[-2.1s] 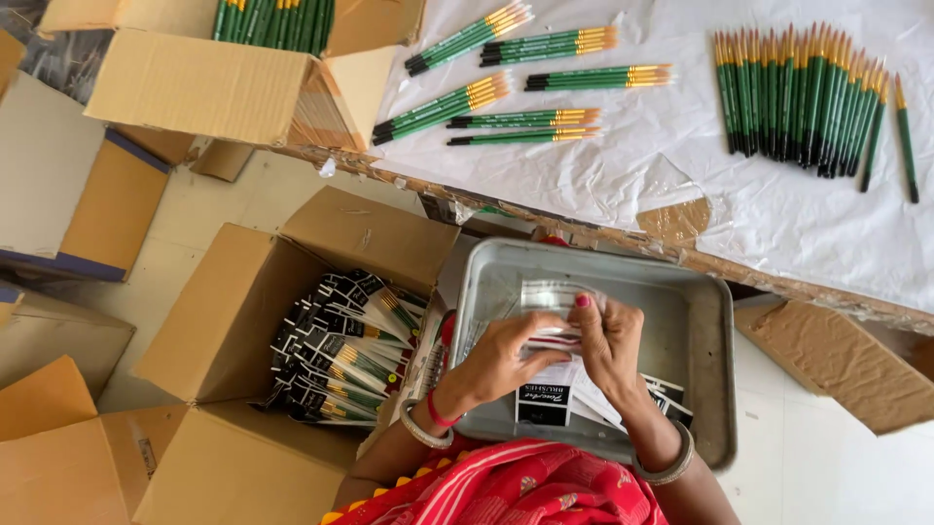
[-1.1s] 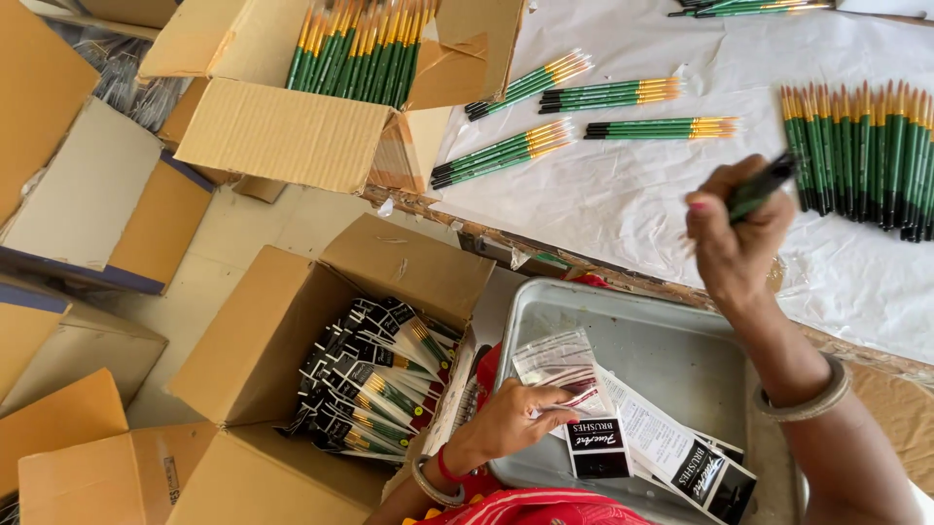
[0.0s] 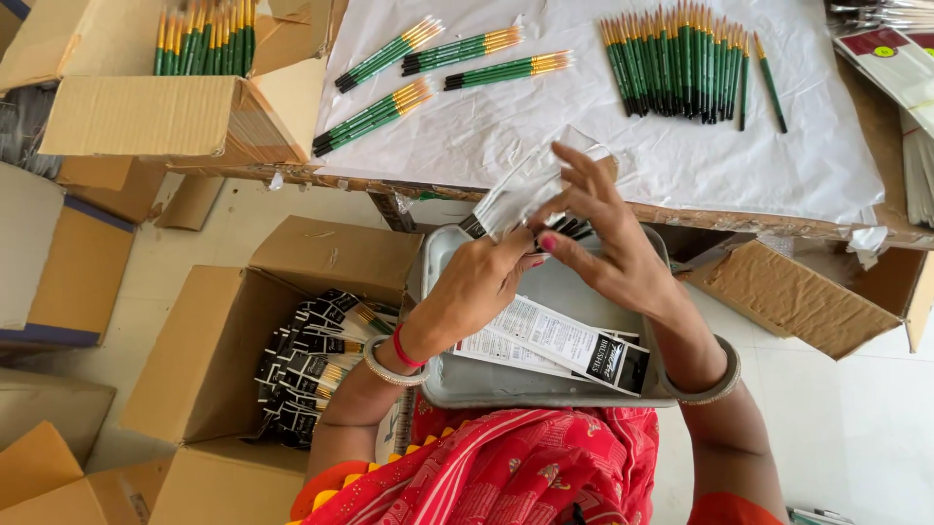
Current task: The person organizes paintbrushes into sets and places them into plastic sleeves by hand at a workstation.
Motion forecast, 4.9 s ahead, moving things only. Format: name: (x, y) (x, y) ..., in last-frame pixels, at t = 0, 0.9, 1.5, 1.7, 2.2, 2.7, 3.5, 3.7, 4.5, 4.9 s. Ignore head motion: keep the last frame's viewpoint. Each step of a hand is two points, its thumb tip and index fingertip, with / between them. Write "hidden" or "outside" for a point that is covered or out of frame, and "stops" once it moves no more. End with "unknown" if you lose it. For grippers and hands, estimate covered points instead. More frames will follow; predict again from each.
set of green paintbrushes: (562, 230) (549, 241) hidden hidden hidden (544, 341) stops
set of green paintbrushes: (372, 118) (372, 118) (372, 118) (372, 118) (372, 118) (372, 118) (372, 118) (371, 109) (690, 135) (567, 215)
printed plastic brush sleeve: (522, 216) (540, 234) (556, 246) (566, 301) (556, 288) (547, 338) stops
printed plastic brush sleeve: hidden hidden hidden hidden (494, 244) (488, 252) (466, 282) (464, 288) (478, 235) (483, 224)
left hand: (532, 255)/(533, 244) (540, 264)/(531, 259) (547, 290)/(536, 288) (561, 299)/(554, 284) (488, 251)/(497, 223) (496, 280)/(485, 238) (485, 322)/(488, 312) (479, 325)/(481, 316) (494, 283)/(495, 252) (512, 275)/(508, 255)
right hand: (558, 229)/(552, 215) (556, 275)/(572, 235) (570, 305)/(615, 253) (551, 347)/(559, 304) (571, 324)/(581, 314) (524, 299)/(532, 251) (396, 143)/(383, 119) (369, 125)/(352, 108) (665, 128)/(634, 173) (511, 219)/(531, 239)

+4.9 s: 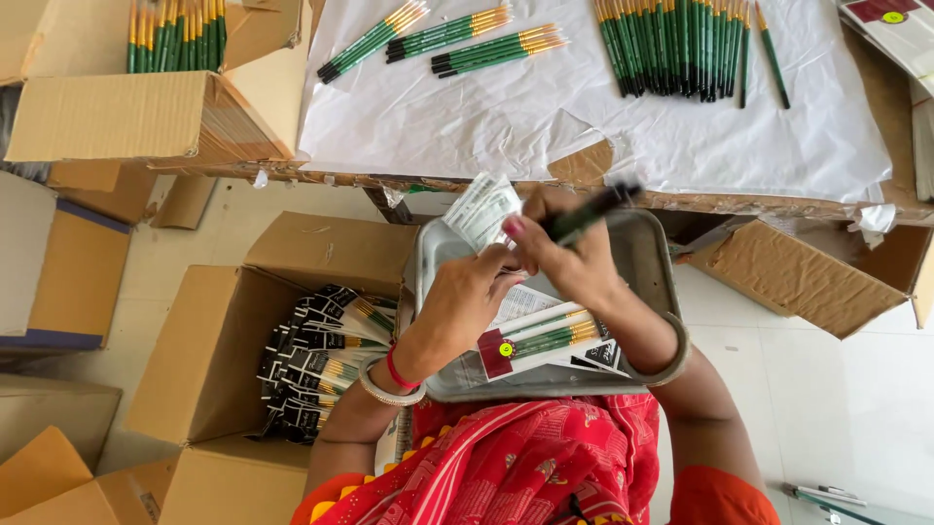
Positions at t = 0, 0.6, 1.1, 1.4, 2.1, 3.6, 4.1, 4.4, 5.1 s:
set of green paintbrushes: (576, 217) (538, 220) (527, 241) (521, 254) hidden hidden hidden hidden hidden
set of green paintbrushes: (498, 51) (498, 51) (498, 51) (498, 51) (498, 51) (498, 51) (498, 51) (498, 51) (508, 80)
printed plastic brush sleeve: (489, 226) (518, 235) (512, 219) (520, 240) (566, 275) (565, 372) stops
printed plastic brush sleeve: hidden hidden hidden hidden hidden (478, 230) (465, 181) (465, 175) (460, 181)
printed plastic brush sleeve: hidden hidden hidden hidden hidden (421, 142) (446, 136) stops
left hand: (520, 277)/(515, 256) (520, 270)/(512, 263) (517, 271)/(513, 262) (517, 267)/(507, 266) (518, 299)/(508, 263) (434, 170)/(428, 169) (455, 168)/(453, 168) stops
right hand: (519, 225)/(540, 242) (558, 223)/(569, 150) (561, 295)/(543, 255) (577, 289)/(578, 263) (571, 317)/(570, 287) (524, 277)/(536, 259) (509, 326)/(518, 311) (496, 351)/(504, 340) (503, 94)/(497, 70)

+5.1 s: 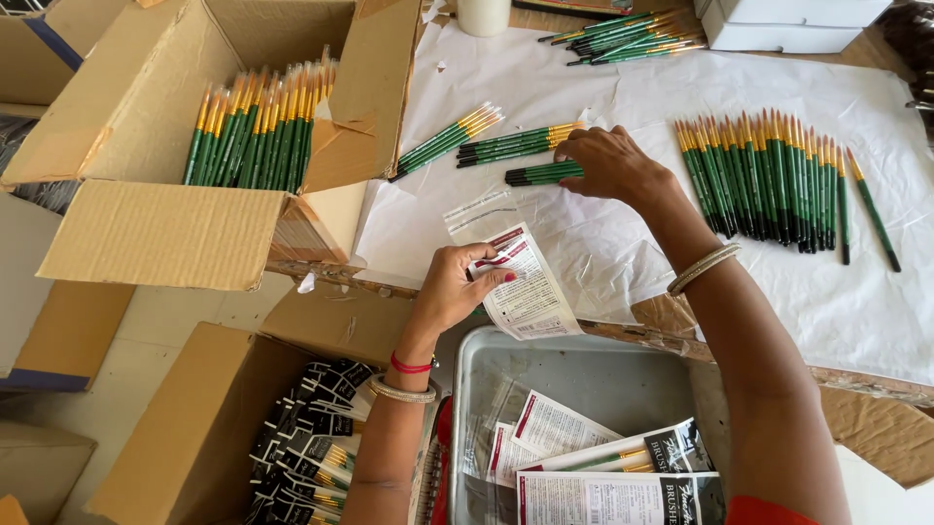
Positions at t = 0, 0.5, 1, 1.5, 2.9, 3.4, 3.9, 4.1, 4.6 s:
set of green paintbrushes: (569, 172) (655, 185) (755, 322) (651, 354) (611, 366) hidden hidden hidden hidden
printed plastic brush sleeve: (520, 283) (513, 279) (557, 309) (608, 378) (612, 356) (643, 389) (644, 388) (636, 425) (572, 458)
printed plastic brush sleeve: (505, 238) (498, 236) hidden hidden hidden hidden (614, 461) (563, 421) (628, 440)
left hand: (514, 272)/(509, 269) (504, 271)/(502, 261) (560, 355)/(569, 329) (608, 388)/(594, 380) (607, 384)/(594, 379) (640, 452)/(627, 440) (588, 457)/(607, 385) (535, 403)/(558, 346) (659, 501)/(690, 465)
right hand: (563, 186)/(559, 160) (630, 162)/(631, 190) (698, 303)/(672, 334) (657, 317)/(627, 299) (621, 400)/(643, 347) (625, 430)/(655, 382) (636, 445)/(626, 422) (648, 458)/(637, 441) (694, 430)/(674, 437)

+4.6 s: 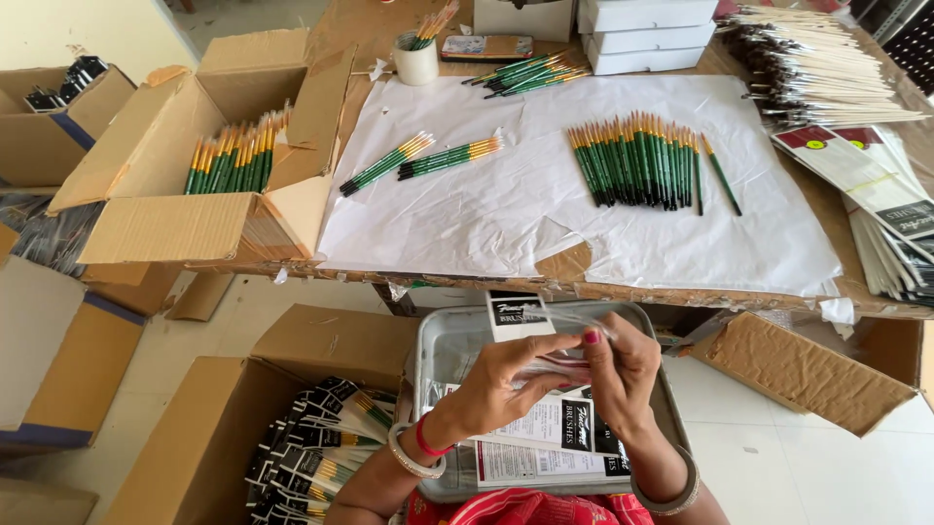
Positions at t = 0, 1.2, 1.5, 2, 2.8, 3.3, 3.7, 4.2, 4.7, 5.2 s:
set of green paintbrushes: (448, 157) (445, 149) (466, 170) (563, 183) (588, 247) (525, 301) hidden hidden hidden hidden
printed plastic brush sleeve: (540, 343) (473, 255) (469, 251) (460, 242) (505, 293) (491, 294) (519, 324) (534, 336) (519, 372) (519, 372)
bunch of printed plastic sleeves: (868, 187) (868, 187) (868, 187) (868, 187) (868, 187) (868, 187) (868, 187) (868, 187) (868, 187) (844, 196)
left hand: (565, 382)/(575, 341) (457, 239)/(454, 238) (454, 236)/(454, 233) (451, 237)/(452, 235) (509, 315)/(504, 297) (500, 312)/(491, 300) (526, 333)/(514, 328) (526, 310)/(521, 293) (507, 252)/(507, 242) (500, 234)/(500, 229)
right hand: (592, 331)/(583, 345) (457, 173)/(461, 141) (453, 186)/(453, 172) (538, 182)/(544, 218) (519, 238)/(524, 251) (546, 317)/(567, 255) (519, 376)/(535, 323) (534, 372)/(532, 354) (663, 296)/(667, 282) (801, 195)/(820, 181)

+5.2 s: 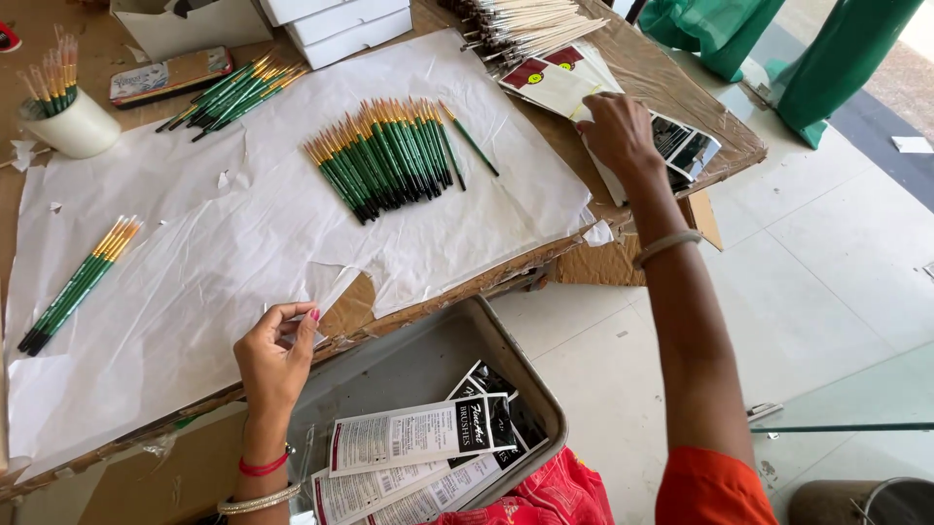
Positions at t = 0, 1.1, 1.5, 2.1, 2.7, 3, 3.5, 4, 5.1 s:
bunch of printed plastic sleeves: (610, 114) (415, 403) (381, 421) (333, 410) (351, 420) (353, 418) (354, 409) (359, 417) (334, 422)
small yellow sticker: hidden (316, 332) (287, 379) (304, 441) hidden hidden hidden hidden (333, 462)
left hand: (313, 313)/(310, 305) (390, 381)/(367, 335) (360, 408)/(327, 370) (376, 423)/(362, 388) (374, 454)/(363, 408) (373, 458)/(372, 405) (376, 431)/(379, 402) (370, 439)/(375, 409) (352, 435)/(362, 413)
right hand: (577, 124)/(586, 105) (438, 371)/(423, 366) (414, 399)/(403, 392) (351, 430)/(323, 418) (377, 432)/(356, 419) (414, 407)/(398, 395) (410, 418)/(399, 405) (409, 419)/(394, 403) (377, 437)/(364, 421)

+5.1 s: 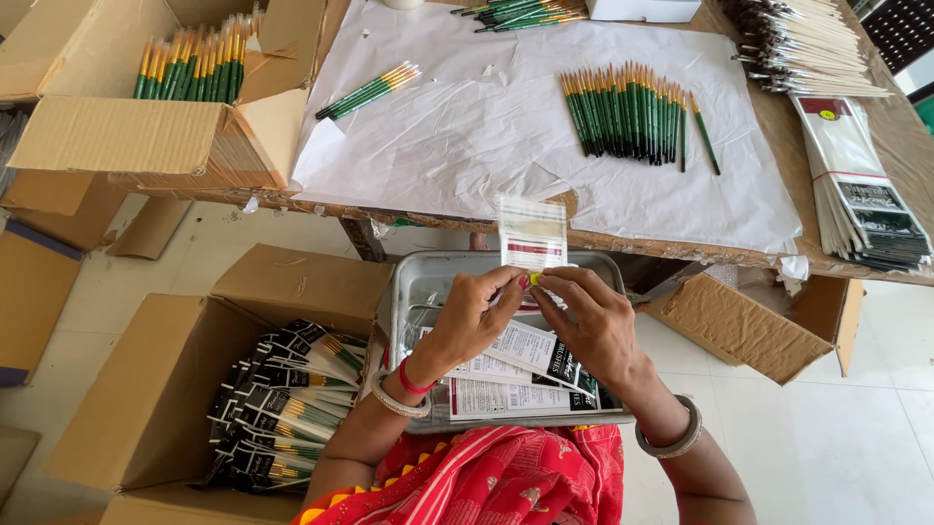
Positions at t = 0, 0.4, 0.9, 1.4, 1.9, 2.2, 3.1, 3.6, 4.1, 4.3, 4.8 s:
bunch of printed plastic sleeves: (531, 260) (519, 253) (516, 253) (522, 284) (521, 269) (515, 261) (499, 277) (497, 277) (496, 284) (492, 274) (493, 275)
small yellow sticker: (533, 279) (531, 272) (560, 271) (640, 252) (720, 235) stops
left hand: (523, 283)/(531, 276) (528, 288)/(531, 269) (519, 283)/(521, 271) (513, 304)/(523, 297) (509, 285)/(523, 280) (496, 273)/(511, 266) (509, 299)/(515, 277) (509, 302)/(514, 280) (508, 303)/(512, 278) (507, 302)/(511, 281) (507, 289)/(510, 279)
right hand: (537, 297)/(541, 277) (534, 292)/(538, 273) (575, 270)/(570, 265) (739, 237)/(741, 241) (673, 270)/(686, 252) (535, 309)/(552, 280) (539, 302)/(538, 288) (542, 300)/(539, 291) (537, 298)/(543, 287) (541, 297)/(542, 287) (539, 290)/(539, 285)

